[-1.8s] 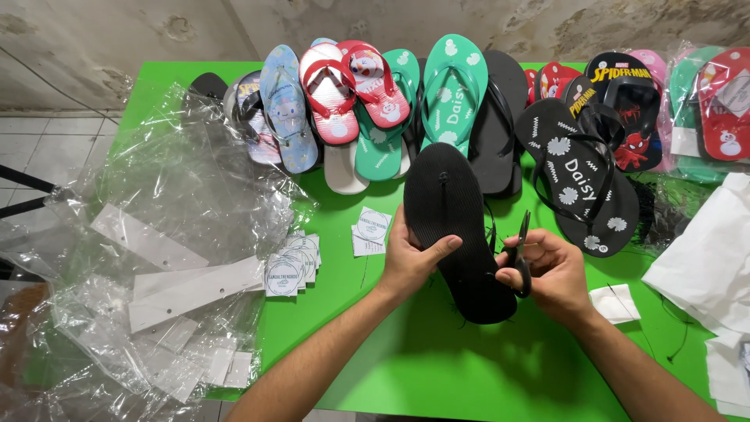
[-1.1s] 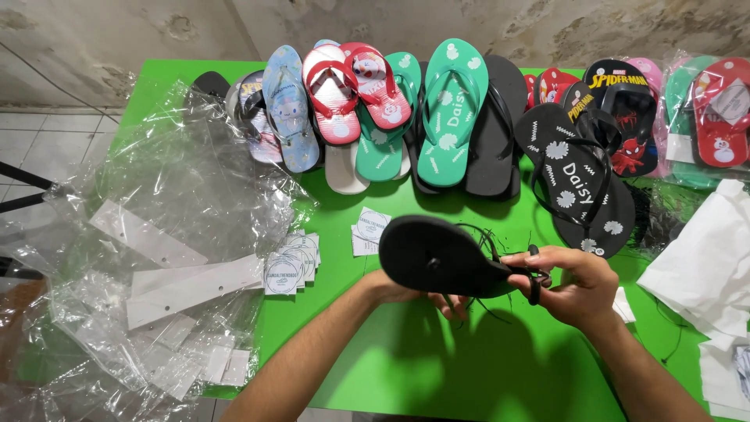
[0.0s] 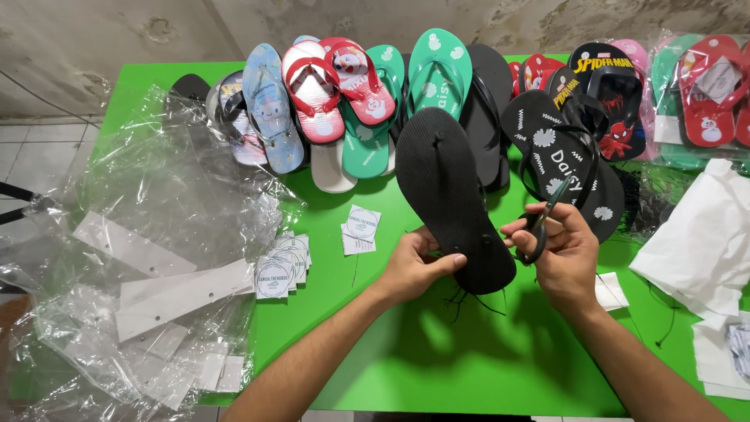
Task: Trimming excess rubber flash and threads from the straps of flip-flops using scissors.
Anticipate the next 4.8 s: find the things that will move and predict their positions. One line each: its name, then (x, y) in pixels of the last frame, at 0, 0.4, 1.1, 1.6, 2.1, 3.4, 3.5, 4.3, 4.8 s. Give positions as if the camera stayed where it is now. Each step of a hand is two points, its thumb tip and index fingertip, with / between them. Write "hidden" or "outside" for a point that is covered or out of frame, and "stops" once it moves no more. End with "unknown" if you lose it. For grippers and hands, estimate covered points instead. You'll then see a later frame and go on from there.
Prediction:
black Daisy flip-flop: (452, 202) (403, 185) (421, 187) (420, 185) (420, 185) (422, 190) stops
black-handled scissors: (540, 222) (499, 257) (482, 261) (483, 260) (484, 261) (483, 265) stops
left hand: (466, 259)/(463, 244) (437, 235)/(430, 222) (452, 251)/(432, 222) (457, 252)/(439, 224) (458, 250)/(441, 224) (463, 258)/(446, 231) (461, 257)/(456, 235) (462, 261)/(458, 237) (466, 262)/(448, 237)
right hand: (512, 232)/(529, 207) (482, 270)/(491, 235) (474, 272)/(481, 250) (480, 276)/(487, 259) (474, 276)/(486, 262) (476, 277)/(487, 261) (474, 280)/(490, 259) (475, 285)/(489, 261) (468, 280)/(482, 261)

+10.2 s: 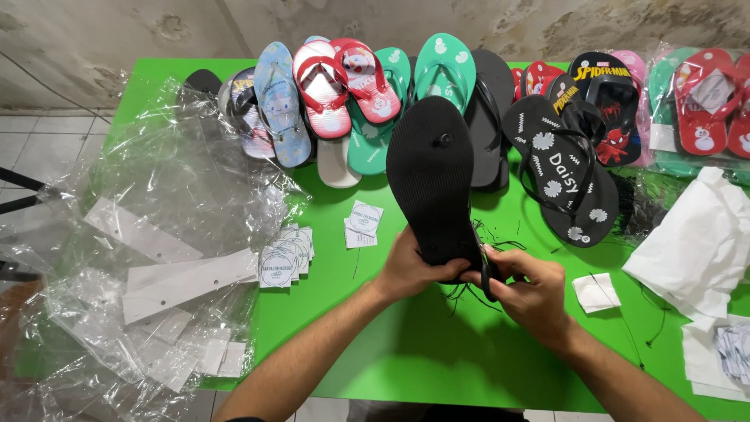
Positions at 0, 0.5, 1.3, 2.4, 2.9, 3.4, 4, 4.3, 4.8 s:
left hand: (474, 259)/(451, 233) (472, 261)/(447, 233) (468, 256)/(444, 228) (469, 260)/(444, 231) (462, 243)/(442, 222) (468, 245)/(447, 228) stops

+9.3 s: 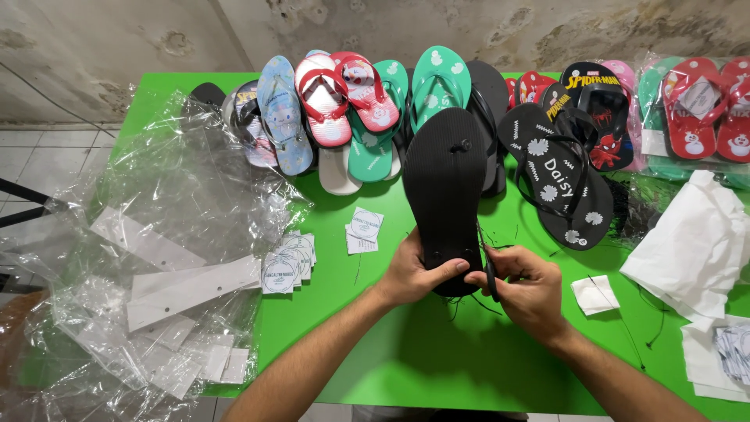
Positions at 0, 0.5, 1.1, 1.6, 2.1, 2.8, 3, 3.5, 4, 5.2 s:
black Daisy flip-flop: (445, 203) (454, 195) (462, 200) (449, 191) (452, 196) (461, 229) (458, 245) (459, 223) (449, 235) (438, 234)
black-handled scissors: (487, 261) (491, 258) (511, 250) (491, 263) (489, 258) (535, 247) (505, 261) (515, 263) (509, 278) (485, 276)
left hand: (467, 259)/(450, 236) (465, 254)/(450, 218) (467, 252)/(453, 229) (461, 245)/(444, 225) (468, 257)/(449, 231) (412, 258)/(447, 228) (406, 260)/(442, 245) (464, 264)/(442, 221) (477, 292)/(433, 217) (444, 253)/(436, 230)
right hand: (468, 274)/(483, 263) (472, 273)/(487, 260) (487, 264)/(506, 244) (472, 275)/(489, 254) (472, 274)/(485, 257) (513, 240)/(535, 234) (509, 253)/(499, 253) (496, 256)/(519, 245) (489, 283)/(510, 259) (470, 292)/(478, 266)

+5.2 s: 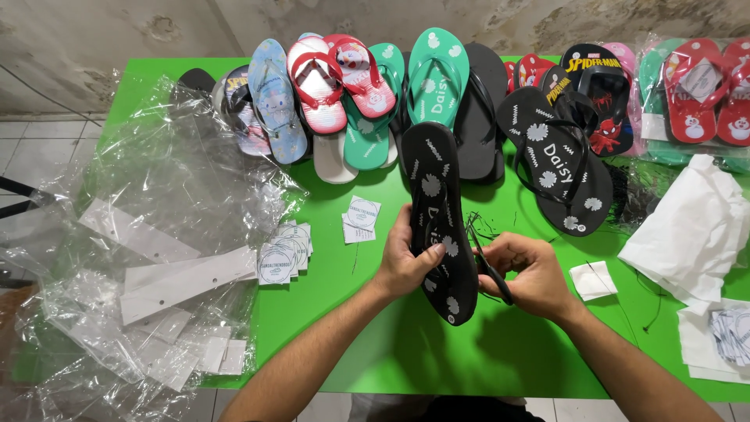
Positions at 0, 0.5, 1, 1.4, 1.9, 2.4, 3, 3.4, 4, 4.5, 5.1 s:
black-handled scissors: (486, 265) (491, 265) (490, 268) (488, 266) (489, 268) (501, 261) (490, 265) (487, 266) (487, 265) (491, 269) (493, 273)
right hand: (471, 281)/(479, 255) (473, 290)/(486, 256) (471, 293)/(484, 259) (467, 284)/(484, 260) (466, 284)/(482, 257) (477, 280)/(496, 254) (469, 279)/(486, 260) (466, 282)/(484, 258) (468, 282)/(488, 255) (473, 286)/(492, 255) (477, 295)/(495, 258)

